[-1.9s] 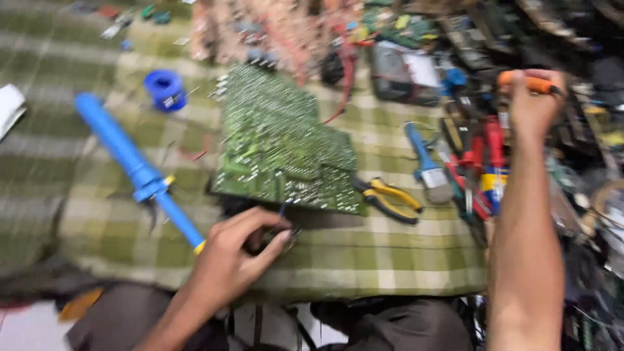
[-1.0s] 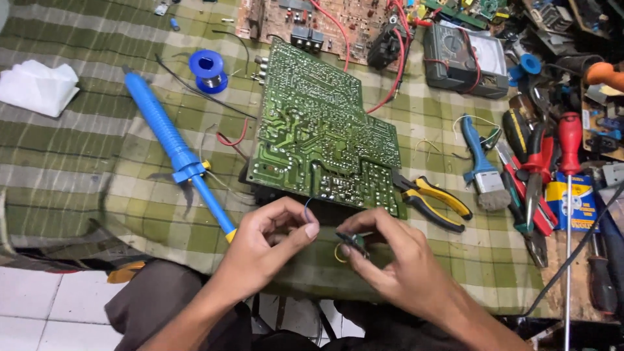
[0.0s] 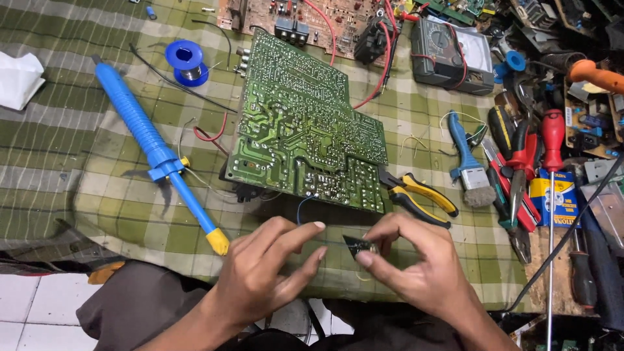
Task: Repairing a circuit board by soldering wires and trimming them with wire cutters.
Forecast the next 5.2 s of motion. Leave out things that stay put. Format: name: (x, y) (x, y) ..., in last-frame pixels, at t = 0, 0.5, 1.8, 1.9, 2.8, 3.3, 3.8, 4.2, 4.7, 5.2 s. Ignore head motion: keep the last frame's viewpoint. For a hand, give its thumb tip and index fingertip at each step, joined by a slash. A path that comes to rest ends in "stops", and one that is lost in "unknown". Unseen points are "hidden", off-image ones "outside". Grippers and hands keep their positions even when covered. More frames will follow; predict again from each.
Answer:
small teal circuit board: (359, 248) (344, 246) (323, 247) stops
short yellow wire: (414, 140) (414, 140) (474, 117) (474, 115) (368, 231) (365, 211) (353, 233) (336, 203) (320, 196) (303, 199)
yellow and black wire cutters: (409, 192) (409, 192) (409, 192) (409, 192) (409, 192) (409, 192) (409, 192) (409, 192) (407, 186) (419, 182)
left hand: (322, 247)/(317, 227) (322, 271)/(343, 262) (342, 259)/(337, 234) (363, 255)/(357, 226) (340, 208)/(347, 210) (339, 208)/(338, 211) (345, 210)/(339, 210) (346, 214)/(332, 201) (330, 213)/(318, 207) (312, 203)/(310, 202)
right hand: (361, 255)/(367, 245) (349, 246)/(358, 250) (476, 120)/(478, 117) (483, 122)/(490, 106) (359, 230)/(356, 224) (383, 213)/(366, 217) (367, 237)/(351, 248) (361, 228)/(353, 244) (406, 194)/(418, 180) (418, 197)/(426, 183)

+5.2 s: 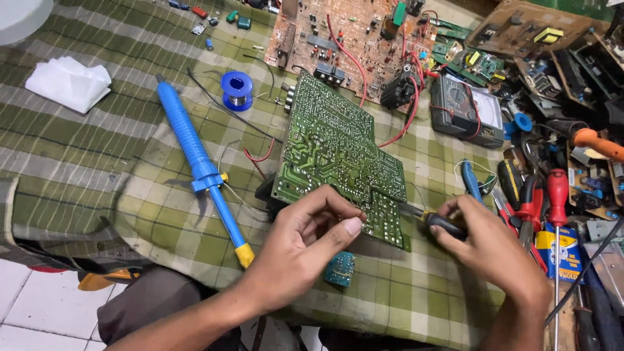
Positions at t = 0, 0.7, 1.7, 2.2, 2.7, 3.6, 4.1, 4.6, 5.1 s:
short yellow wire: (362, 219) (365, 215) (362, 222) (361, 223) (361, 230) (362, 232) (366, 241) (365, 234) (374, 244)
yellow and black wire cutters: (434, 220) (435, 229) (397, 249) (396, 249) (398, 254) (401, 259) (401, 258) (402, 257) (409, 254)
left hand: (360, 225)/(356, 225) (359, 218)/(362, 220) (355, 228)/(354, 236) (352, 234)/(353, 225) (351, 243)/(353, 234) (353, 245)/(355, 233) (357, 252)/(357, 242) (352, 249)/(358, 237) (363, 254)/(363, 245)
right hand: (435, 234)/(443, 222) (431, 250)/(438, 239) (390, 275)/(413, 263) (388, 275)/(416, 271) (386, 284)/(407, 267) (381, 257)/(413, 277) (375, 259)/(410, 274) (381, 255)/(393, 224) (388, 253)/(398, 236)

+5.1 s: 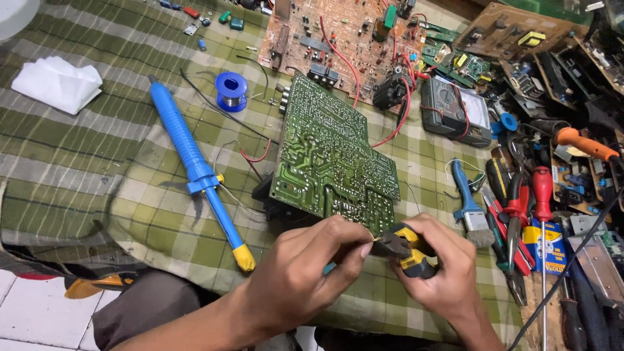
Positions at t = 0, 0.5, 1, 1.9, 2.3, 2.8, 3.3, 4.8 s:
short yellow wire: (375, 240) (364, 228) (369, 230) (370, 230) (370, 231) (366, 224) (364, 234) (359, 244)
yellow and black wire cutters: (407, 251) (406, 246) (401, 246) (401, 247) (402, 247) (400, 253) (400, 254) (395, 264)
left hand: (366, 250)/(365, 241) (358, 235)/(360, 231) (358, 231)/(362, 237) (361, 234)/(359, 244) (360, 233)/(359, 243) (360, 228)/(361, 234) (359, 238)/(356, 246) (356, 249)/(339, 270)
right hand: (386, 250)/(395, 233) (386, 252)/(407, 256) (383, 254)/(406, 260) (385, 256)/(411, 263) (383, 256)/(405, 263) (386, 260)/(413, 273) (380, 265)/(410, 272) (380, 269)/(406, 277)

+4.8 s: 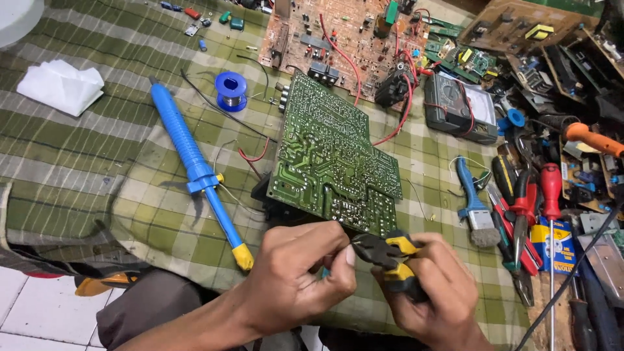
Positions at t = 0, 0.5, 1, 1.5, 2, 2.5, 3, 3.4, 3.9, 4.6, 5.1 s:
short yellow wire: (352, 243) (355, 240) (358, 237) (356, 232) (355, 232) (357, 237) (357, 236) (360, 241) (364, 230) (357, 224) (360, 224)
yellow and black wire cutters: (392, 262) (379, 271) (389, 264) (388, 262) (391, 257) (394, 256) (393, 257) (398, 259) (403, 242) (401, 237) (395, 240)
left hand: (349, 248)/(332, 269) (347, 248)/(331, 264) (350, 243)/(340, 261) (351, 239)/(338, 256) (350, 240)/(341, 247) (348, 243)/(344, 247) (348, 242)/(344, 245) (354, 250)/(352, 244) (358, 241)/(351, 243) (353, 228)/(347, 233) (353, 229)/(349, 236)
right hand: (376, 268)/(403, 276) (380, 297)/(377, 301) (379, 287)/(376, 285) (372, 279)/(388, 286) (374, 268)/(400, 272) (379, 273)/(398, 275) (376, 273)/(403, 276) (384, 260)/(420, 254) (388, 241)/(392, 233) (381, 246)/(410, 253) (380, 251)/(405, 255)

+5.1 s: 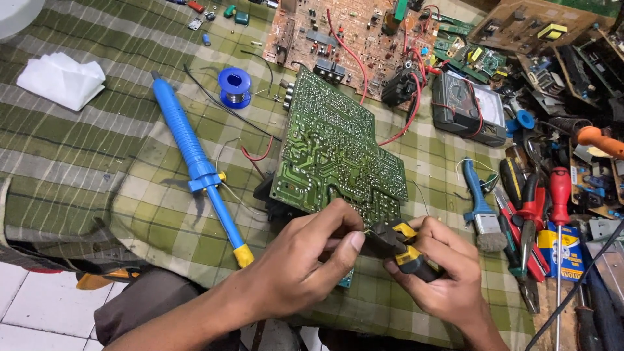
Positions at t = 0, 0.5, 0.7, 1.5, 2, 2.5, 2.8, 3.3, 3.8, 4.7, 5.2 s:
yellow and black wire cutters: (402, 247) (408, 248) (409, 249) (399, 246) (400, 250) (408, 255) (398, 276) (399, 280) (390, 278) (386, 271) (391, 267)
left hand: (360, 237)/(355, 242) (363, 240)/(356, 244) (364, 241)/(358, 242) (361, 239)/(359, 243) (360, 237)/(357, 242) (366, 249)/(356, 254) (358, 258)/(349, 263) (357, 265)/(349, 267) (353, 257)/(340, 263) (342, 225)/(342, 221) (358, 246)/(357, 252)
right hand: (386, 258)/(411, 263) (393, 252)/(426, 267) (410, 251)/(432, 270) (383, 261)/(404, 260) (382, 263)/(416, 269) (392, 257)/(415, 267) (387, 301)/(392, 302) (389, 305)/(397, 307) (383, 306)/(374, 302) (371, 290)/(389, 302) (375, 287)/(398, 291)

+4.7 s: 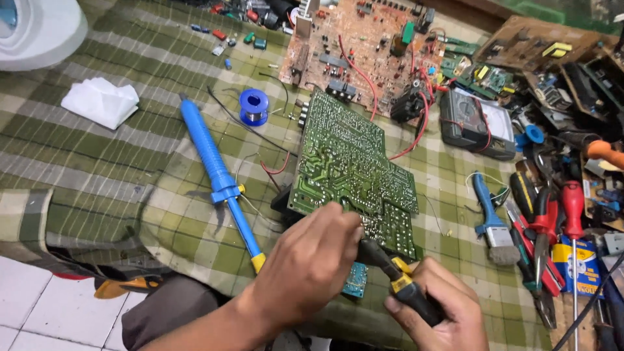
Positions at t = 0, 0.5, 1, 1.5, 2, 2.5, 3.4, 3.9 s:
short yellow wire: hidden (380, 246) (382, 248) hidden hidden hidden hidden (398, 273)
yellow and black wire cutters: (399, 278) (403, 275) (403, 275) (407, 292) (400, 305) (417, 311) (426, 309) (436, 303)
left hand: (357, 233)/(357, 229) (372, 252)/(371, 258) (374, 255)/(370, 262) (378, 269)/(368, 275) (375, 277)/(351, 286) (398, 296)/(355, 293) (383, 281)/(375, 281) (386, 277)/(385, 283)
right hand: (384, 296)/(402, 309) (388, 294)/(410, 299) (389, 294)/(409, 295) (398, 312)/(414, 315) (406, 328)/(390, 328) (419, 340)/(409, 335) (418, 338)/(421, 329) (418, 322)/(430, 312)

